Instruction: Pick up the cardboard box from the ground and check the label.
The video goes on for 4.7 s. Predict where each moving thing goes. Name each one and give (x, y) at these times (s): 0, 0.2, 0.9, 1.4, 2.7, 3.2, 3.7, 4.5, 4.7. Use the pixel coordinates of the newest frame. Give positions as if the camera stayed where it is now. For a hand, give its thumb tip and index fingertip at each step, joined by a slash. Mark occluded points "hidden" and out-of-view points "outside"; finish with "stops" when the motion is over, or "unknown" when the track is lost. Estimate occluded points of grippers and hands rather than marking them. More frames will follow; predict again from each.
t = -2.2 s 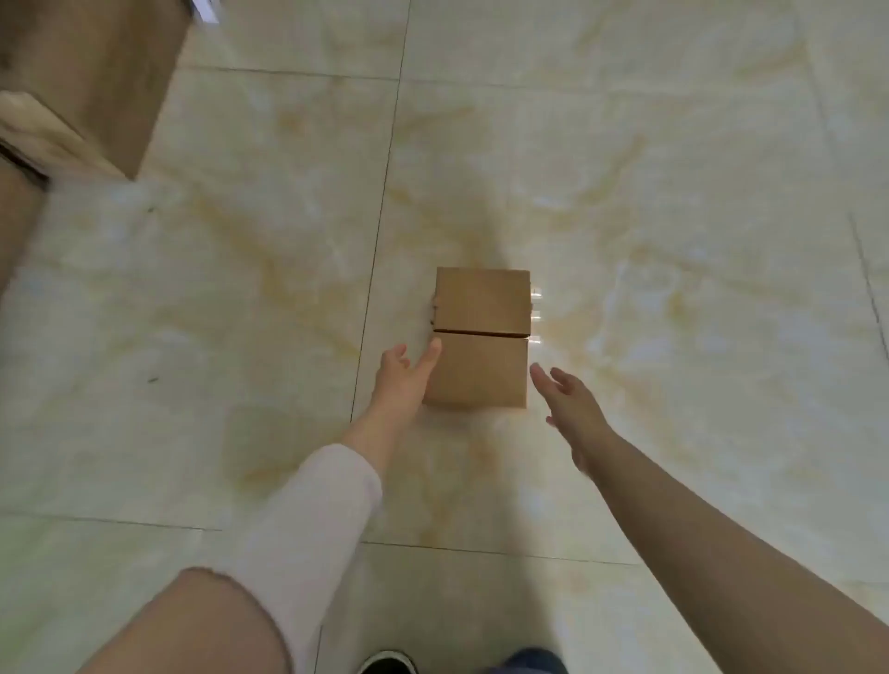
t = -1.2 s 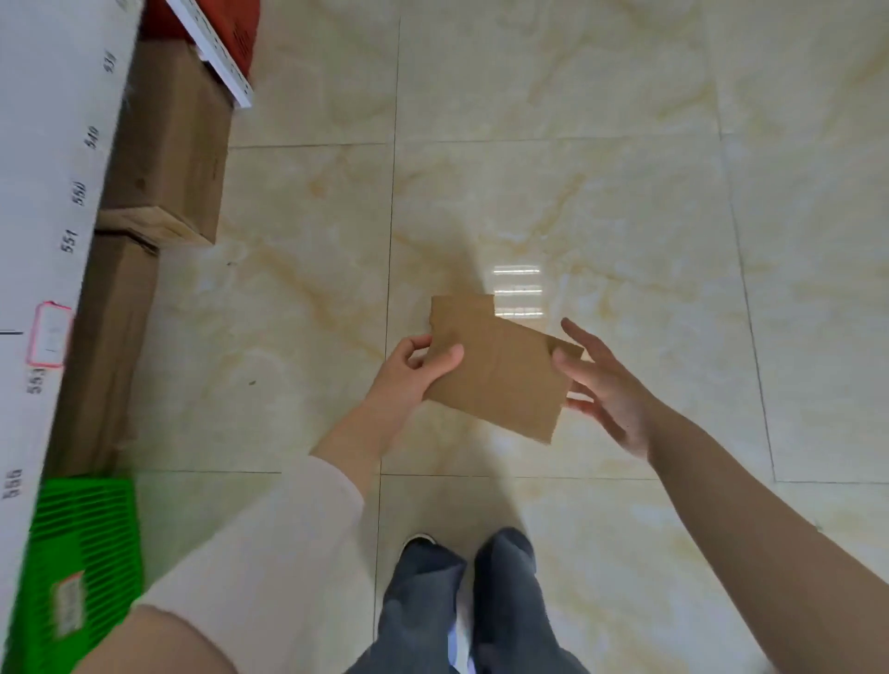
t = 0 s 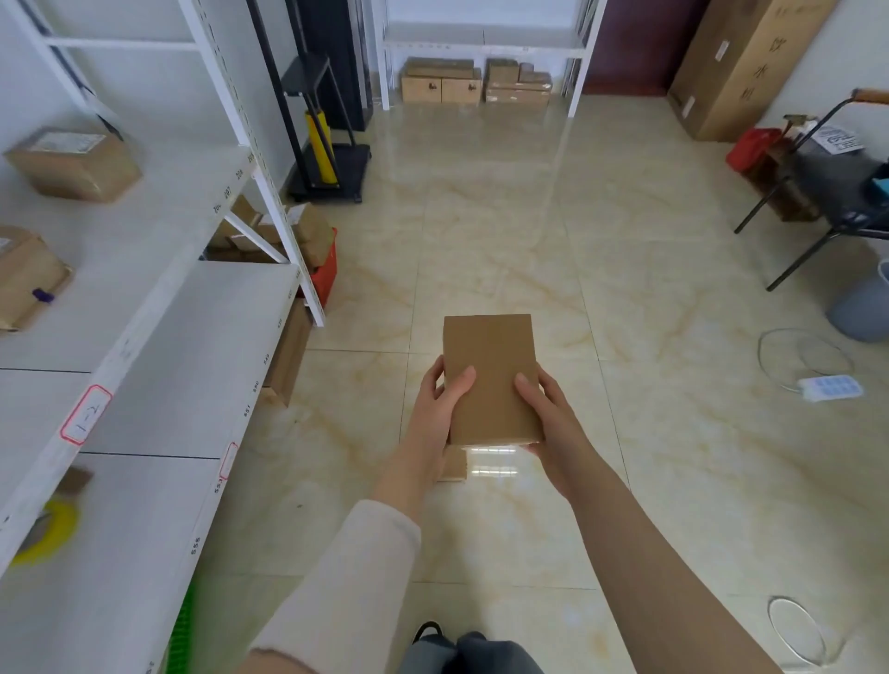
small cardboard box with label marked 青岛: (490, 379) (497, 371) (492, 349) (488, 343) (513, 401) (498, 343) (496, 337) (520, 277) (528, 272)
left hand: (476, 369)/(457, 358) (485, 361)/(468, 351) (487, 335)/(466, 330) (484, 346)/(449, 308) (505, 404)/(491, 336) (465, 338)/(455, 318) (460, 336)/(452, 311) (485, 271)/(474, 249) (489, 267)/(482, 243)
right hand: (509, 378)/(517, 360) (506, 370)/(539, 340) (490, 378)/(527, 328) (504, 360)/(534, 314) (530, 373)/(513, 339) (523, 363)/(534, 326) (537, 347)/(536, 316) (571, 289)/(564, 260) (577, 282)/(571, 255)

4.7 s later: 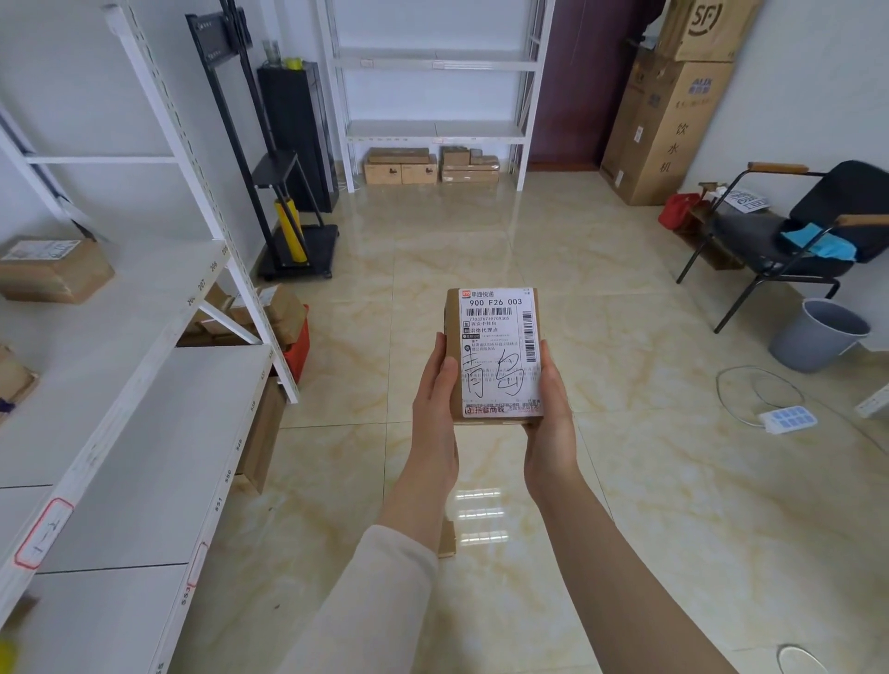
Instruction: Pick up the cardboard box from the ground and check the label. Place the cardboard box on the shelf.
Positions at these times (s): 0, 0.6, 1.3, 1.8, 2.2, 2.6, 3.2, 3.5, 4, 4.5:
small cardboard box with label marked 青岛: (495, 356) (590, 307) (579, 240) (514, 190) (497, 155) (459, 129) (424, 96) (412, 82) (380, 61) (367, 27)
left hand: (459, 355)/(451, 331) (565, 304)/(555, 291) (565, 237)/(552, 236) (507, 182)/(496, 192) (491, 148)/(483, 158) (454, 121)/(448, 130) (418, 91)/(413, 96) (408, 74)/(403, 82) (376, 56)/(373, 60) (368, 33)/(361, 25)
right hand: (538, 364)/(530, 337) (632, 310)/(619, 299) (604, 233)/(593, 238) (530, 182)/(524, 191) (509, 147)/(505, 156) (469, 126)/(468, 130) (432, 92)/(432, 97) (420, 80)/(419, 84) (387, 58)/(387, 61) (367, 23)/(375, 27)

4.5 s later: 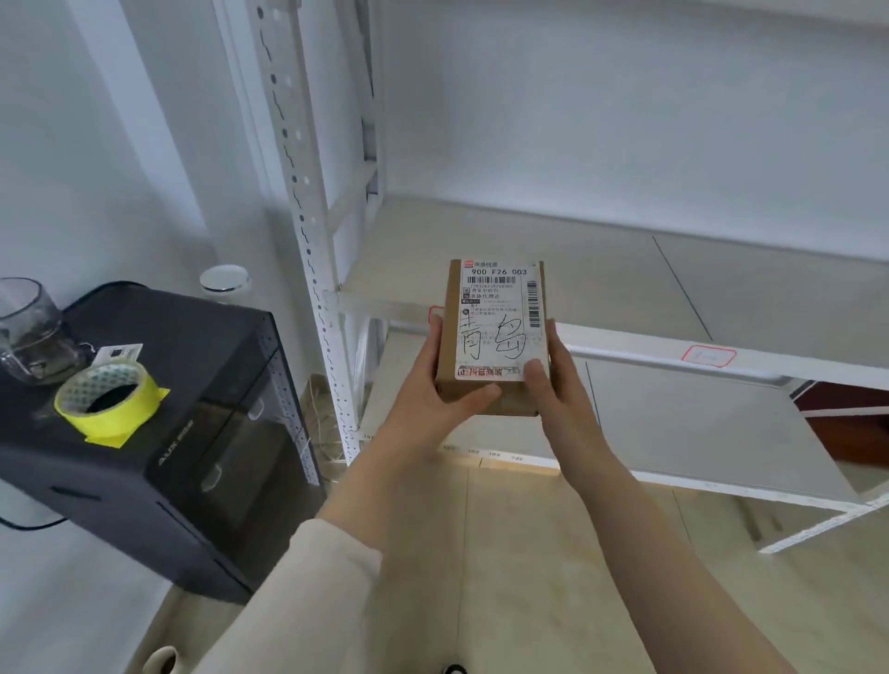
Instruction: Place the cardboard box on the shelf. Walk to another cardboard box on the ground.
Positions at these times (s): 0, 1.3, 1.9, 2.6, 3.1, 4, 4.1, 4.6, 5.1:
small cardboard box with label marked 青岛: (493, 335) outside outside outside outside outside outside hidden hidden
left hand: (497, 388)/(461, 310) outside outside outside outside outside outside (282, 456)/(286, 442) outside
right hand: (508, 350)/(538, 316) outside outside outside outside outside outside (426, 438)/(408, 430) outside

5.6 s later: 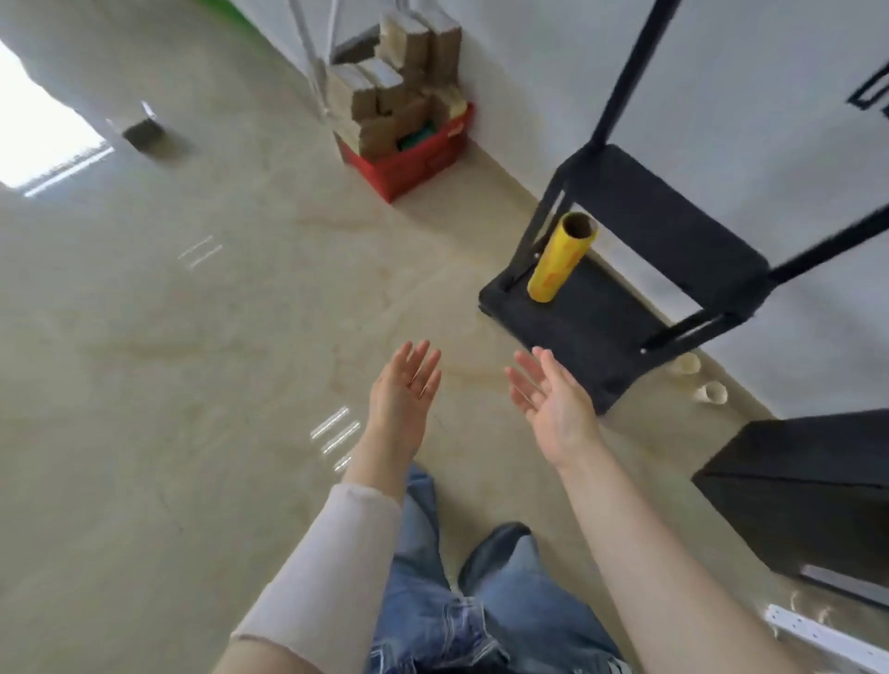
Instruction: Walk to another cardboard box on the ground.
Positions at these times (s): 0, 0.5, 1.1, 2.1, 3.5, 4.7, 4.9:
left hand: (405, 360)/(414, 349) (134, 270)/(156, 265) outside outside outside outside outside
right hand: (541, 352)/(529, 348) (216, 211)/(218, 218) (37, 31)/(36, 42) outside outside outside outside

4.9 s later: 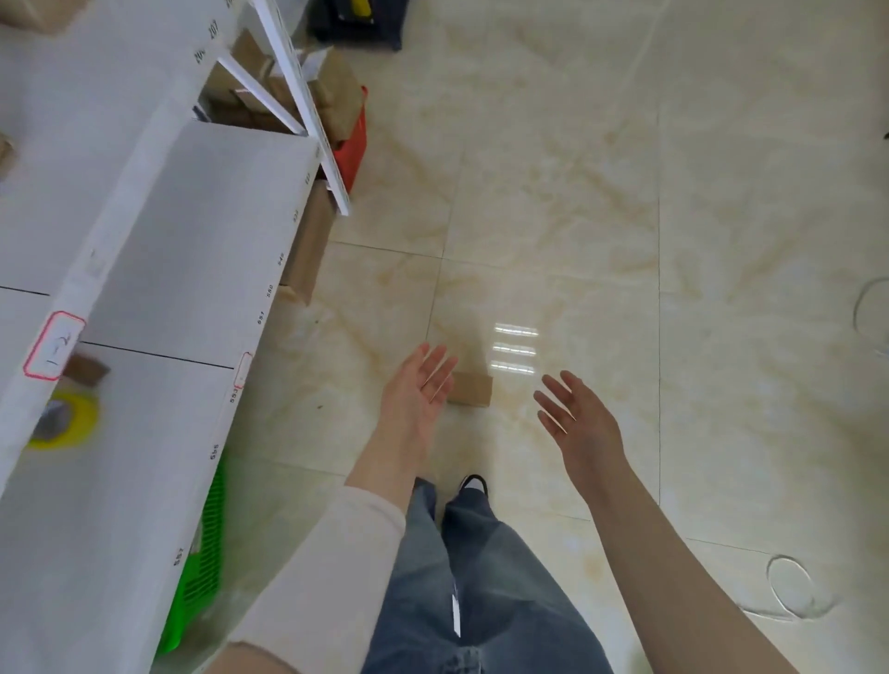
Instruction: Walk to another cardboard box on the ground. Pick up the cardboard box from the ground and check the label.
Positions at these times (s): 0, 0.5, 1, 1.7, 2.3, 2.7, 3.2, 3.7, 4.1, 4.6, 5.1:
small cardboard box with label marked 济南: (469, 389) (469, 389) (470, 390) (473, 381) (498, 306) (522, 252) (563, 246) (563, 203) (541, 185) (547, 135) (555, 154)
left hand: (424, 349)/(432, 341) (459, 388)/(453, 386) (458, 374)/(445, 374) (459, 367)/(452, 366) (471, 289)/(455, 283) (489, 220)/(469, 214) (582, 211)/(560, 146) (562, 186)/(532, 103) (525, 96)/(546, 157) (524, 152)/(513, 117) (510, 189)/(483, 163)
right hand: (568, 380)/(557, 371) (525, 404)/(525, 408) (491, 379)/(496, 382) (495, 368)/(496, 370) (539, 276)/(536, 272) (578, 227)/(576, 215) (580, 159)/(561, 139) (572, 213)/(601, 120) (549, 241)/(579, 105) (618, 147)/(646, 123) (536, 191)/(636, 180)

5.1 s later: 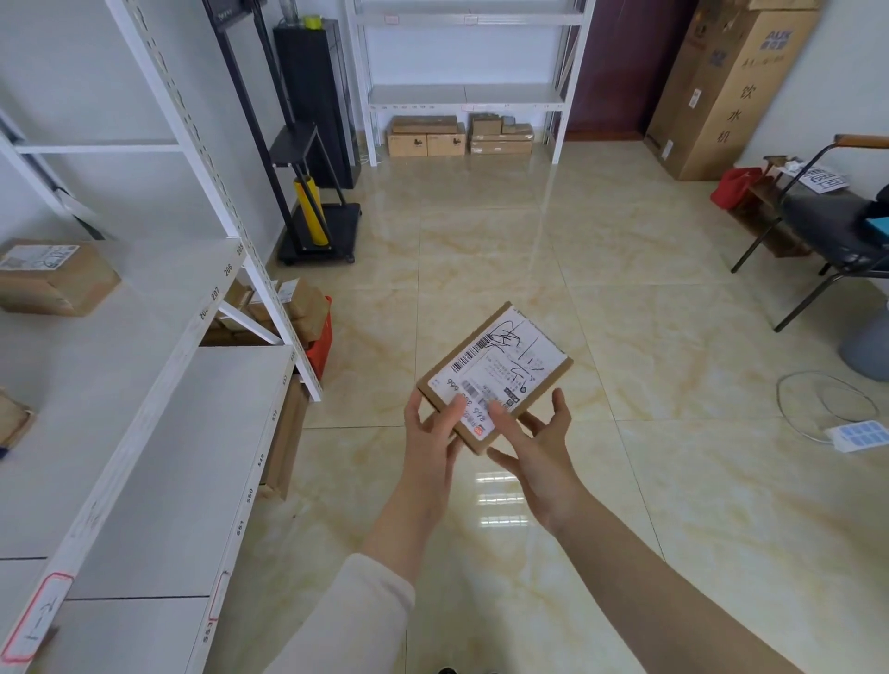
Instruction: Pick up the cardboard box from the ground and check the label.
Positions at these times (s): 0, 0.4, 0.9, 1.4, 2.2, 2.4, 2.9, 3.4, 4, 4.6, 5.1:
small cardboard box with label marked 济南: (493, 375) (472, 414) (496, 389) (506, 391) (501, 374) (489, 369) (463, 323) (479, 232) (451, 135) (446, 91) (428, 63)
left hand: (468, 404)/(444, 383) (442, 387)/(445, 326) (462, 377)/(447, 348) (469, 401)/(461, 369) (461, 383)/(458, 355) (448, 377)/(446, 349) (434, 325)/(431, 314) (458, 231)/(455, 229) (433, 132)/(434, 137) (434, 85)/(433, 94) (418, 59)/(417, 66)
right hand: (486, 407)/(553, 379) (497, 391)/(496, 348) (520, 398)/(520, 362) (545, 397)/(532, 375) (542, 379)/(527, 355) (524, 372)/(511, 351) (492, 321)/(486, 316) (499, 222)/(496, 231) (463, 125)/(464, 136) (456, 82)/(457, 94) (435, 56)/(436, 66)

